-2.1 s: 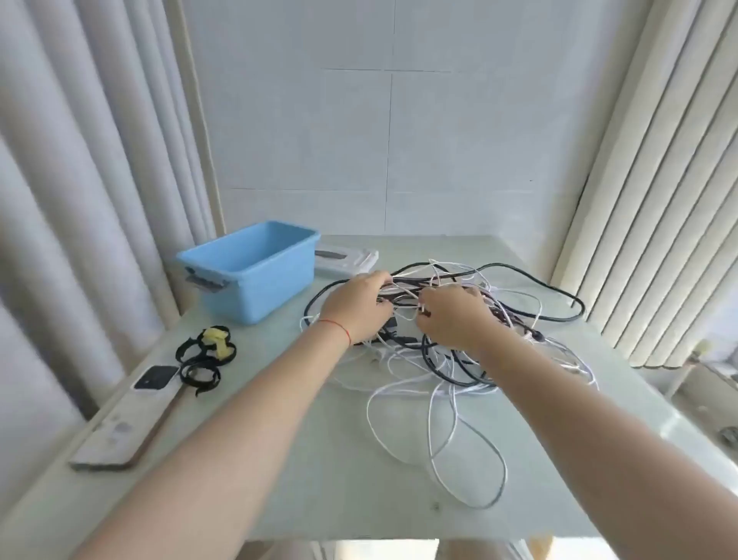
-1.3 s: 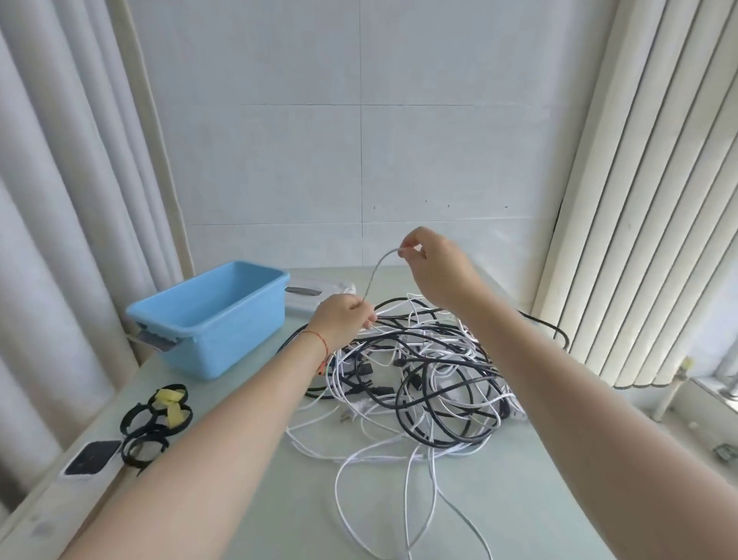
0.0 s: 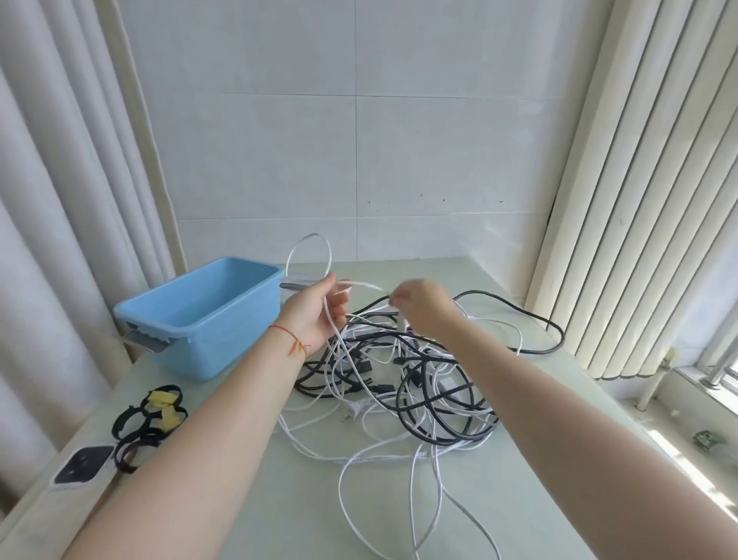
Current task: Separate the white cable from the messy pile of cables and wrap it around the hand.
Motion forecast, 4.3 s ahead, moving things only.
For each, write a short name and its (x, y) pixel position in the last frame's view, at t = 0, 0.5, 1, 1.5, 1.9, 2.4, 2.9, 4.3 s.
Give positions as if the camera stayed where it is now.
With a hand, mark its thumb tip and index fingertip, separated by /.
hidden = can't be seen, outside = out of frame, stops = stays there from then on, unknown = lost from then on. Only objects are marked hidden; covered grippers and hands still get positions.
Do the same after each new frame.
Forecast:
white power cable: (346, 283) (387, 242) (430, 263) (431, 282) (403, 207) (381, 297) (391, 245) (417, 194)
tangle of black and white cables: (409, 372) (409, 372) (409, 372) (409, 372) (412, 364) (415, 379) (405, 368) (410, 343)
left hand: (339, 274)/(353, 285) (306, 310)/(316, 299) (410, 277)/(414, 274) (413, 325)/(412, 341) (375, 192)/(390, 197) (380, 282)/(375, 290) (350, 247)/(359, 253) (391, 172)/(402, 185)
right hand: (397, 298)/(391, 303) (524, 258)/(518, 253) (496, 277)/(486, 258) (460, 247)/(455, 253) (435, 270)/(433, 291) (386, 310)/(389, 310) (432, 261)/(430, 280) (451, 247)/(448, 268)

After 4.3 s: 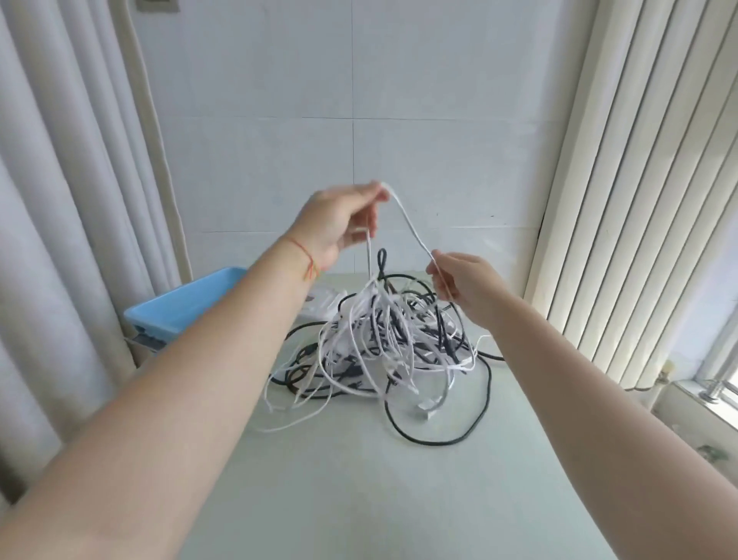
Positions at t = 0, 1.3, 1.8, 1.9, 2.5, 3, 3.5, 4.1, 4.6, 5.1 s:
white power cable: (399, 208) (363, 255) (393, 272) (371, 292) (355, 301) (361, 290) (377, 282) (368, 299) (377, 304) (362, 295)
tangle of black and white cables: (390, 341) (390, 385) (391, 376) (392, 377) (381, 376) (390, 380) stops
left hand: (374, 188)/(384, 199) (377, 319)/(372, 321) (367, 285)/(365, 285) (385, 303)/(381, 298) (336, 282)/(334, 294) (267, 319)/(269, 324) (363, 306)/(362, 311) (367, 292)/(371, 302) (357, 296)/(362, 302) (343, 280)/(346, 290)
right hand: (432, 256)/(429, 274) (391, 182)/(383, 197) (434, 258)/(419, 247) (393, 276)/(370, 275) (381, 294)/(384, 307) (449, 240)/(447, 248) (431, 242)/(419, 244) (371, 284)/(381, 285) (377, 300)/(404, 296) (377, 296)/(385, 298)

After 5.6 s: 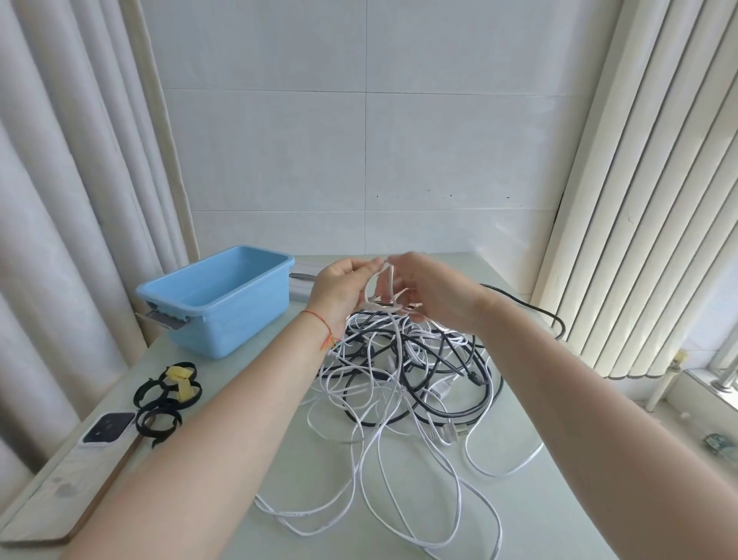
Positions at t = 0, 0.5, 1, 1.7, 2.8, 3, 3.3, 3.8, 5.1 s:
white power cable: (387, 286) (400, 278) (395, 278) (378, 294) (402, 267) (402, 265) (378, 295) (375, 307) (361, 296)
left hand: (386, 259)/(382, 270) (383, 264)/(391, 267) (372, 277)/(384, 284) (332, 254)/(359, 294) (343, 289)/(344, 292) (341, 276)/(343, 278) (364, 298)/(360, 294) (367, 293)/(353, 312) (386, 269)/(391, 274)
right hand: (384, 267)/(380, 294) (424, 273)/(415, 278) (418, 264)/(405, 277) (469, 270)/(470, 284) (490, 265)/(484, 260) (505, 278)/(507, 270) (498, 275)/(496, 258) (432, 295)/(437, 312) (369, 286)/(370, 298)

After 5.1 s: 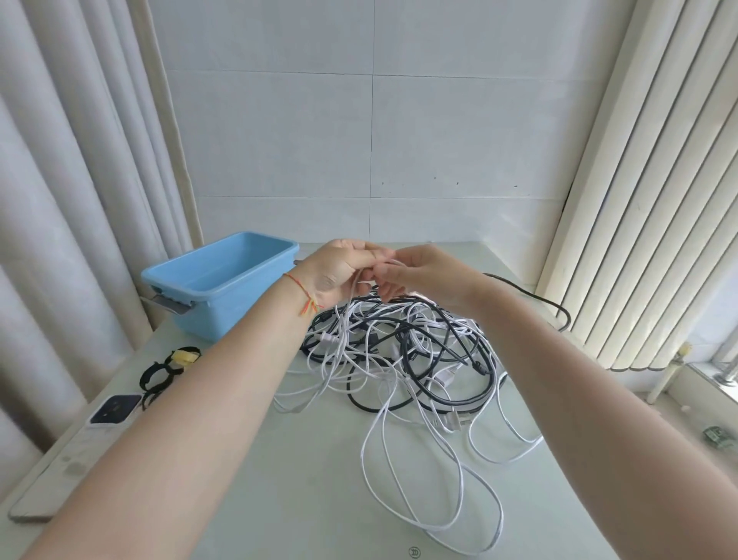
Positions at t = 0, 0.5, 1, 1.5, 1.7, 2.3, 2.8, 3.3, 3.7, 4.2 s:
white power cable: (367, 283) (406, 287) (382, 292) (372, 264) (411, 260) (382, 256) (383, 216) (376, 202) (354, 283) (393, 248)
left hand: (392, 255)/(397, 261) (352, 326)/(335, 336) (393, 275)/(388, 288) (345, 250)/(347, 264) (341, 269)/(320, 284) (370, 260)/(366, 239) (351, 261)/(354, 276) (348, 217)/(356, 233) (312, 241)/(332, 240) (394, 269)/(396, 291)
right hand: (375, 273)/(376, 285) (524, 242)/(505, 252) (386, 265)/(388, 286) (397, 279)/(395, 285) (451, 240)/(437, 243) (399, 256)/(386, 267) (453, 233)/(435, 231) (399, 251)/(384, 259) (386, 320)/(398, 338) (399, 268)/(394, 283)

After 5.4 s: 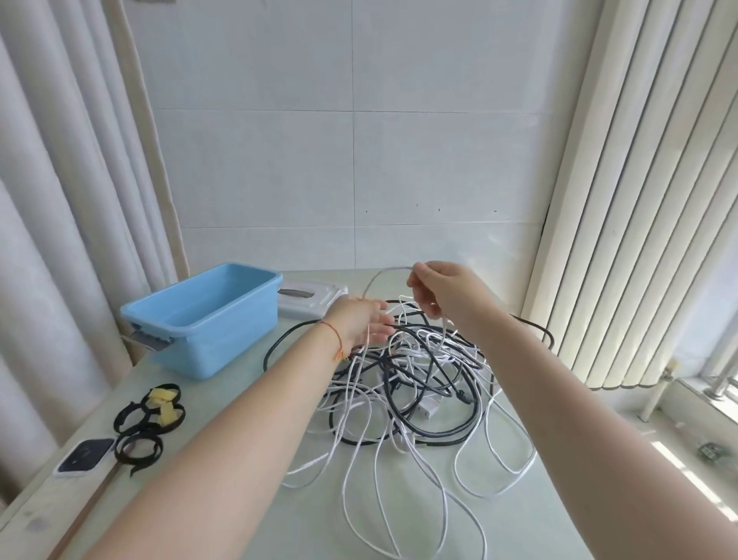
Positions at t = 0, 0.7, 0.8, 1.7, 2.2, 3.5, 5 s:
white power cable: (383, 271) (360, 296) (361, 296) (351, 322) (375, 298) (351, 280) (385, 334)
left hand: (381, 306)/(389, 307) (375, 286)/(337, 275) (375, 288)/(340, 276) (357, 296)/(362, 304) (321, 296)/(315, 310) (349, 269)/(354, 273) (384, 358)/(378, 360)
right hand: (419, 270)/(415, 288) (373, 298)/(368, 292) (376, 295)/(373, 292) (355, 286)/(348, 271) (449, 280)/(456, 301) (363, 289)/(354, 303) (390, 321)/(390, 337)

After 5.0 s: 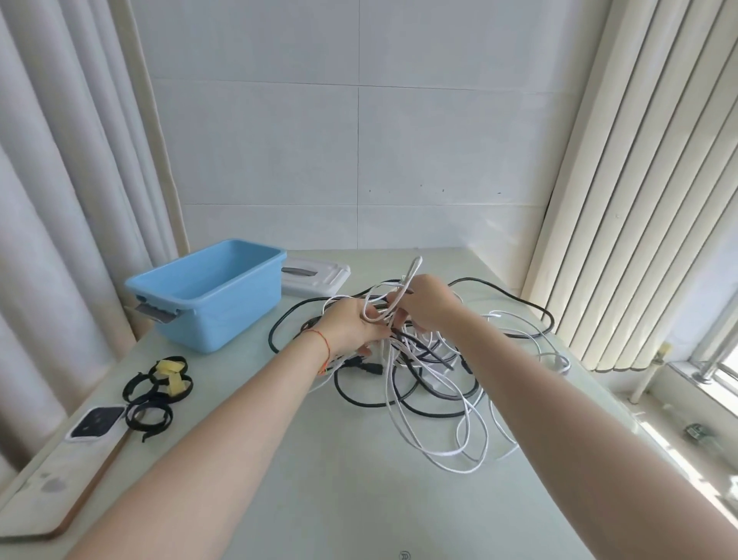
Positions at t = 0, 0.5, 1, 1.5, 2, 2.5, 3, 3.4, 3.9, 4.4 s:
white power cable: (392, 309) (390, 321) (386, 337) (388, 351) (382, 363) (374, 311) (394, 247) (398, 237) (364, 255) (408, 259)
tangle of black and white cables: (413, 349) (404, 347) (408, 347) (406, 347) (406, 347) (406, 347) (406, 347) (422, 338) (397, 350) (400, 343)
left hand: (390, 332)/(384, 334) (378, 327)/(369, 336) (378, 352)/(367, 353) (371, 359)/(376, 358) (360, 369)/(365, 369) (347, 377)/(347, 374) (390, 308)/(400, 310) (392, 229)/(392, 236) (351, 280)/(351, 271) (352, 310)/(341, 329)
right hand: (396, 297)/(396, 313) (395, 308)/(401, 315) (391, 336)/(399, 344) (379, 349)/(382, 353) (384, 349)/(384, 352) (377, 317)/(380, 325) (410, 200)/(410, 212) (391, 277)/(399, 269) (367, 230)/(362, 249) (437, 228)/(433, 242)

